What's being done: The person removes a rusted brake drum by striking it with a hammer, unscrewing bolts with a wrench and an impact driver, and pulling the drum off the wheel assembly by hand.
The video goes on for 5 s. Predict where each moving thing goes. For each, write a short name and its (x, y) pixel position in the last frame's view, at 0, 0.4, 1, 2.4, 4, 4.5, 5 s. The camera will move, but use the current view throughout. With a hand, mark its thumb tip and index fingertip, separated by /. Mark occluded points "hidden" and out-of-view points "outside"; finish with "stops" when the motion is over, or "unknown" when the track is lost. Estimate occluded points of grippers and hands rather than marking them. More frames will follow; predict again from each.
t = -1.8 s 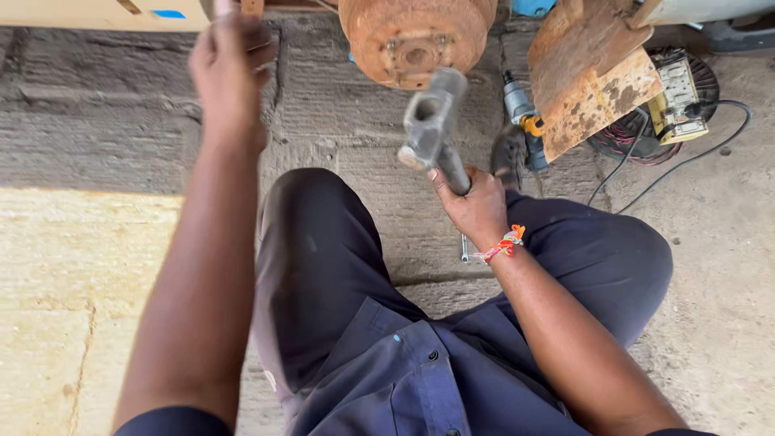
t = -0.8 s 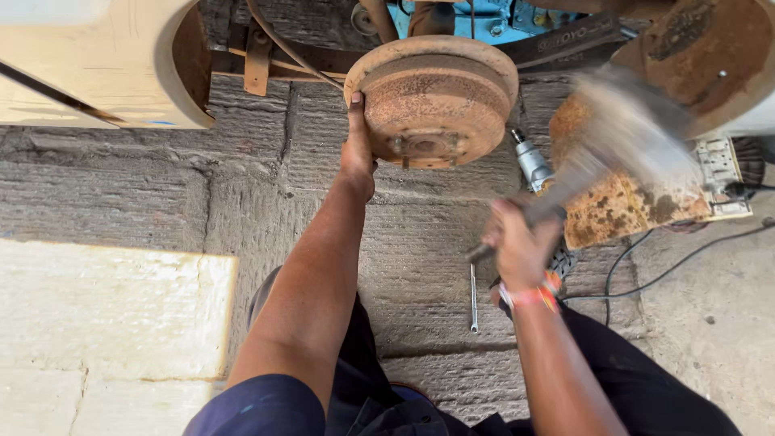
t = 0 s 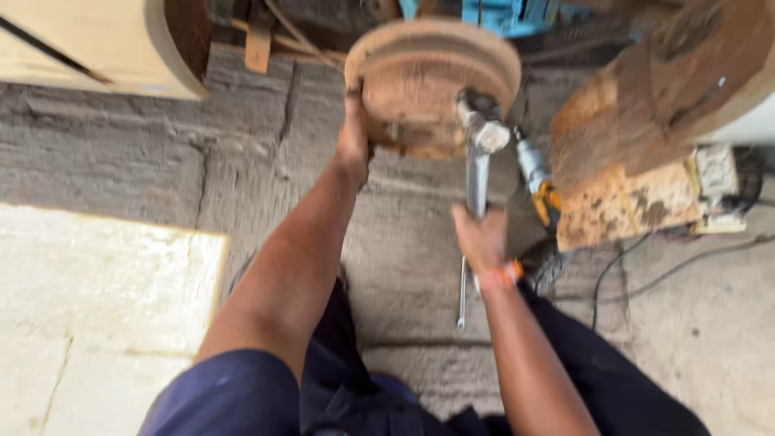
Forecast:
steel hammer: (478, 176) (499, 161) (491, 190) (428, 271) (447, 289) stops
rusty brake drum: (431, 91) (438, 76) (427, 85) (416, 86) hidden (477, 128) (436, 113)
left hand: (361, 78)/(375, 98) (350, 85)/(371, 109) (347, 82)/(366, 105) (347, 67)/(329, 85) (447, 141)/(438, 140) (459, 146)/(452, 144) (391, 137)/(385, 139)
right hand: (462, 198)/(466, 219) (469, 195)/(474, 210) (459, 186)/(461, 200) (420, 285)/(425, 297) outside outside (437, 214)/(462, 157)

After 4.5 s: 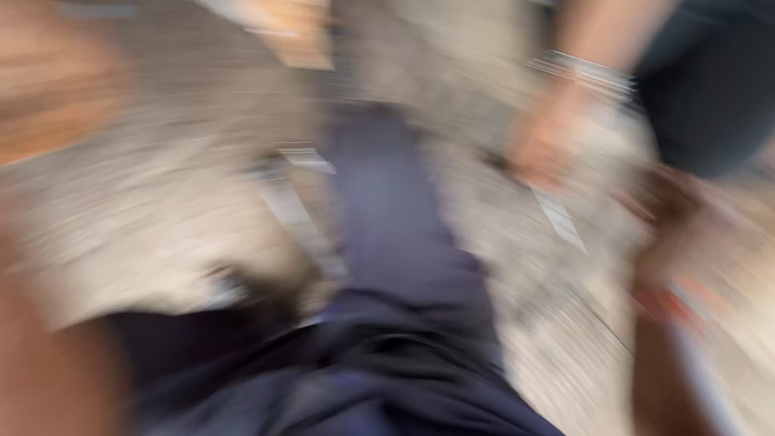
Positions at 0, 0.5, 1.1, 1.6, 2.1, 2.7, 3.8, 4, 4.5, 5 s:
rusty brake drum: (48, 85) outside outside outside outside outside stops
left hand: (44, 132)/(52, 130) outside outside outside outside outside outside outside outside outside
right hand: (636, 132)/(614, 128) (131, 213)/(55, 144) (122, 203)/(56, 163) (316, 190)/(321, 162) (350, 103)/(356, 89) (2, 175)/outside outside outside outside outside

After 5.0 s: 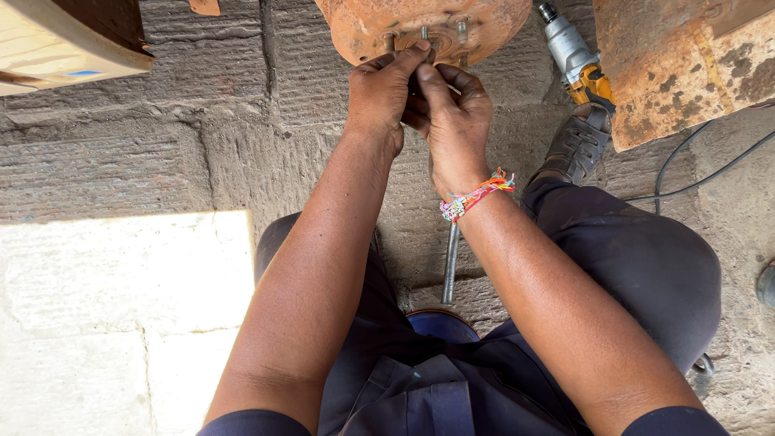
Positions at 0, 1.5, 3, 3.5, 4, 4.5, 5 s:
silver double-ended ring wrench: (504, 209) (504, 209) (515, 140) (523, 120) (514, 92) (516, 118) (524, 118)
silver threaded bolt: (425, 44) hidden (432, 56) (423, 56) (421, 52) (413, 74) (426, 38)
left hand: (421, 45)/(424, 56) (414, 68)/(414, 88) (433, 61)/(434, 79) (440, 66)/(428, 84) (414, 68)/(423, 73) (418, 81)/(420, 87) (428, 51)/(424, 65)
right hand: (428, 73)/(425, 70) (524, 131)/(529, 141) (514, 170)/(514, 151) (527, 145)/(520, 137) (509, 108)/(509, 96) (509, 127)/(513, 118) (519, 127)/(522, 119)

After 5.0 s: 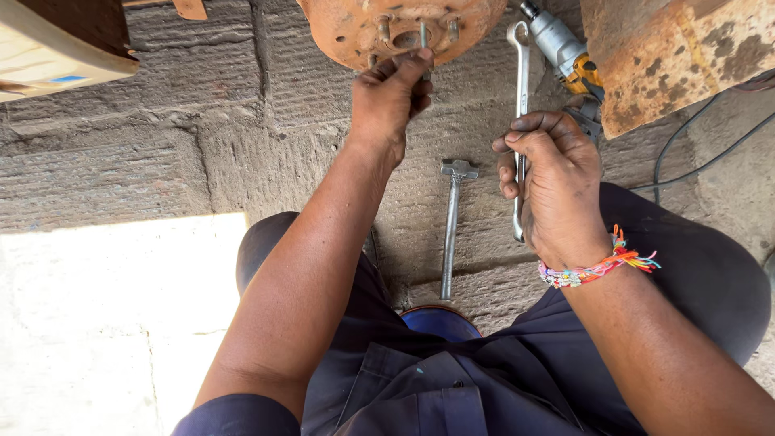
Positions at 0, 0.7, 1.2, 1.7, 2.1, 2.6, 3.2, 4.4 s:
silver double-ended ring wrench: (521, 128) (479, 107) (463, 98) (547, 92) (614, 118) (596, 121) (570, 120) (553, 146)
silver threaded bolt: (424, 44) (416, 54) (426, 52) (496, 83) (522, 117) (507, 120) (485, 115) (485, 143)
left hand: (426, 56)/(422, 71) (421, 54)/(414, 71) (423, 56)/(434, 60) (479, 98)/(480, 81) (505, 140)/(505, 123) (491, 145)/(491, 126) (473, 141)/(471, 128) (467, 156)/(464, 153)
right hand: (516, 137)/(519, 129) (437, 105)/(448, 101) (428, 90)/(435, 87) (507, 94)/(509, 91) (548, 118)/(566, 106) (527, 128)/(555, 120) (528, 134)/(544, 123) (512, 144)/(545, 156)

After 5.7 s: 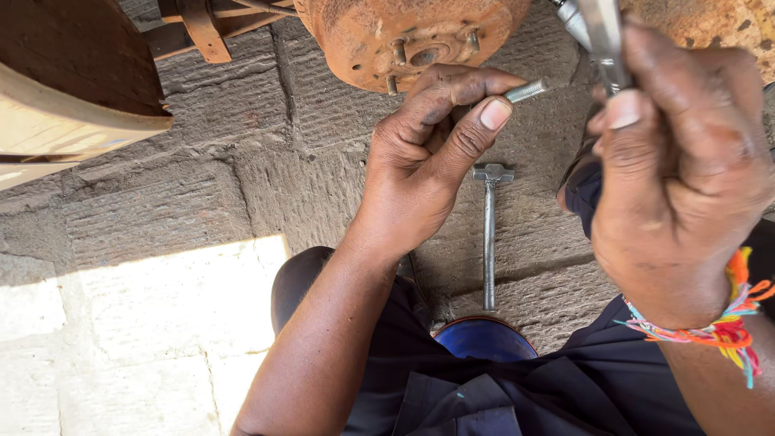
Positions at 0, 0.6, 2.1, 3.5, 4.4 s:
silver double-ended ring wrench: (615, 79) (589, 95) (614, 78) (685, 123) (599, 126)
silver threaded bolt: (518, 93) (505, 83) (514, 57) (456, 26) (482, 14)
left hand: (497, 118)/(504, 101) (490, 107)/(497, 97) (485, 93)/(495, 81) (449, 32)/(463, 36) (474, 14)/(480, 23)
right hand: (611, 122)/(615, 69) (603, 118)/(609, 73) (613, 101)/(651, 57) (684, 141)/(709, 108) (584, 146)/(599, 125)

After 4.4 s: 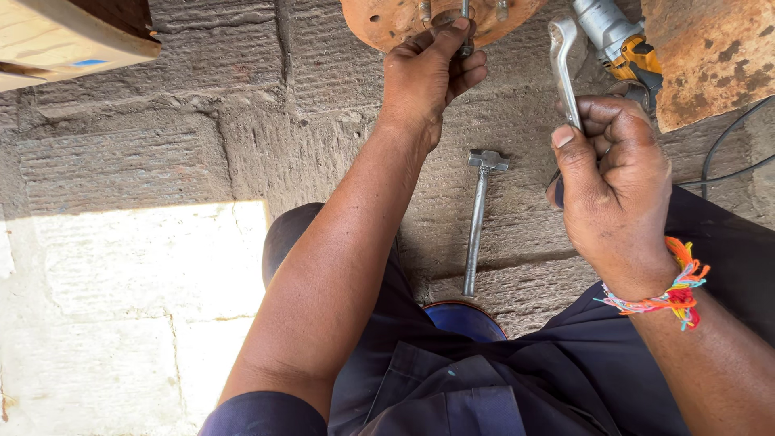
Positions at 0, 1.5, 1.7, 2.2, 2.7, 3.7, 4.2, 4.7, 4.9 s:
silver double-ended ring wrench: (572, 115) (522, 84) (525, 85) (526, 86) (521, 94) (510, 90) (510, 91) (525, 102) (524, 119)
silver threaded bolt: (466, 24) (481, 42) (484, 46) (490, 42) (490, 46) hidden hidden (487, 45) (487, 45)
left hand: (460, 23)/(464, 33) (480, 24)/(481, 40) (484, 25)/(482, 42) (490, 24)/(483, 42) (490, 26)/(488, 46) (486, 30)/(485, 43) (487, 27)/(481, 39) (447, 23)/(438, 41) (431, 30)/(424, 46)
right hand: (560, 133)/(572, 115) (476, 70)/(496, 57) (480, 66)/(497, 59) (487, 59)/(492, 65) (486, 62)/(492, 66) (487, 54)/(480, 75) (489, 53)/(475, 76) (524, 71)/(511, 74) (542, 97)/(509, 83)

